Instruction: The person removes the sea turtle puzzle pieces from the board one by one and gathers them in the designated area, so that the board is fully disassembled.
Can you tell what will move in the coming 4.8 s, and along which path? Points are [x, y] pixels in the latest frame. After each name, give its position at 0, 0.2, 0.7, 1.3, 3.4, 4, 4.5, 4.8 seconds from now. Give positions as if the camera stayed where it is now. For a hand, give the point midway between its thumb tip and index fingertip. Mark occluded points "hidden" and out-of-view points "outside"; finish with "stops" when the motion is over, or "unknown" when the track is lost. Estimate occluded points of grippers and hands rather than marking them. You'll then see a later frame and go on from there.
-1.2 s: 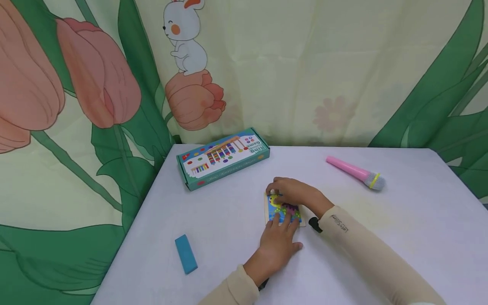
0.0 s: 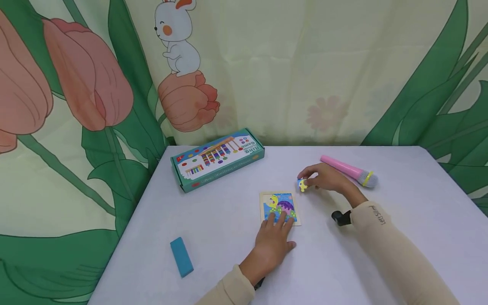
blue puzzle piece with yellow patch: [279, 197] [279, 197] [279, 197] [280, 196] [314, 190] stops
blue corner puzzle piece with purple tip: [288, 197] [288, 197] [288, 197] [288, 197] [288, 197] [289, 197] [318, 187] [334, 189]
right hand: [303, 183] [308, 185] [304, 186] [277, 202] [311, 188] [287, 202] [317, 184] [335, 186]

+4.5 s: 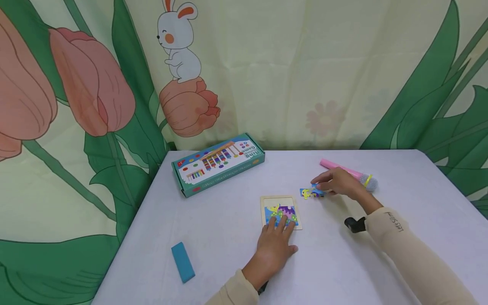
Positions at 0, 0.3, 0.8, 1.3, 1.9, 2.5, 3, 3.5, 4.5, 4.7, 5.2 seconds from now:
blue corner puzzle piece with purple tip: [318, 190] [334, 192] stops
blue puzzle piece with yellow-green flipper: [269, 213] [269, 213] [269, 213] [269, 213] [270, 211] [270, 210] [303, 201] [308, 207] hidden hidden [309, 206]
yellow, green and purple puzzle piece: [281, 212] [281, 212] [281, 212] [281, 212] [281, 212] [281, 212] [281, 212] [281, 212] [281, 210] [282, 210] [316, 201]
right hand: [317, 187] [335, 189] [333, 190] [318, 192] [272, 211] [273, 207] [305, 199] [311, 206] [284, 209] [285, 209] [318, 196]

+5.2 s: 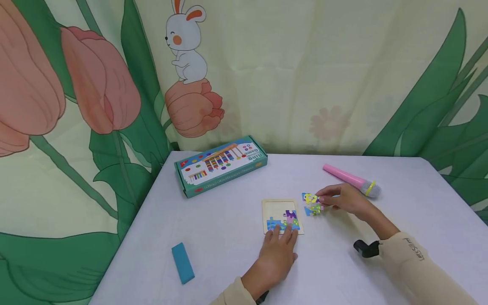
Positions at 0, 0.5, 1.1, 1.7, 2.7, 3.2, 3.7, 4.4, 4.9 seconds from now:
purple turtle shell puzzle piece: [291, 214] [291, 214] [291, 214] [292, 213] [341, 210] stops
right hand: [320, 200] [329, 207] [318, 207] [297, 214] [346, 209] [338, 208] [280, 219] [276, 223] [280, 218]

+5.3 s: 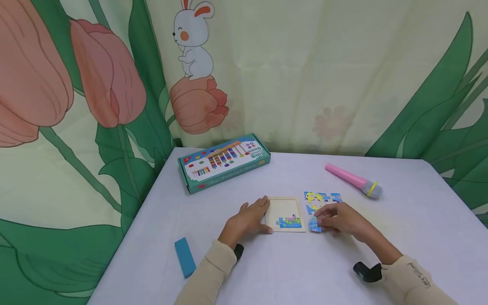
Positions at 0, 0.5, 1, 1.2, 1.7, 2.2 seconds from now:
blue water edge puzzle piece: [284, 223] [284, 223] [283, 223] [283, 224] [329, 224] [331, 227]
right hand: [320, 222] [313, 221] [290, 225] [292, 224] [336, 223] [340, 227]

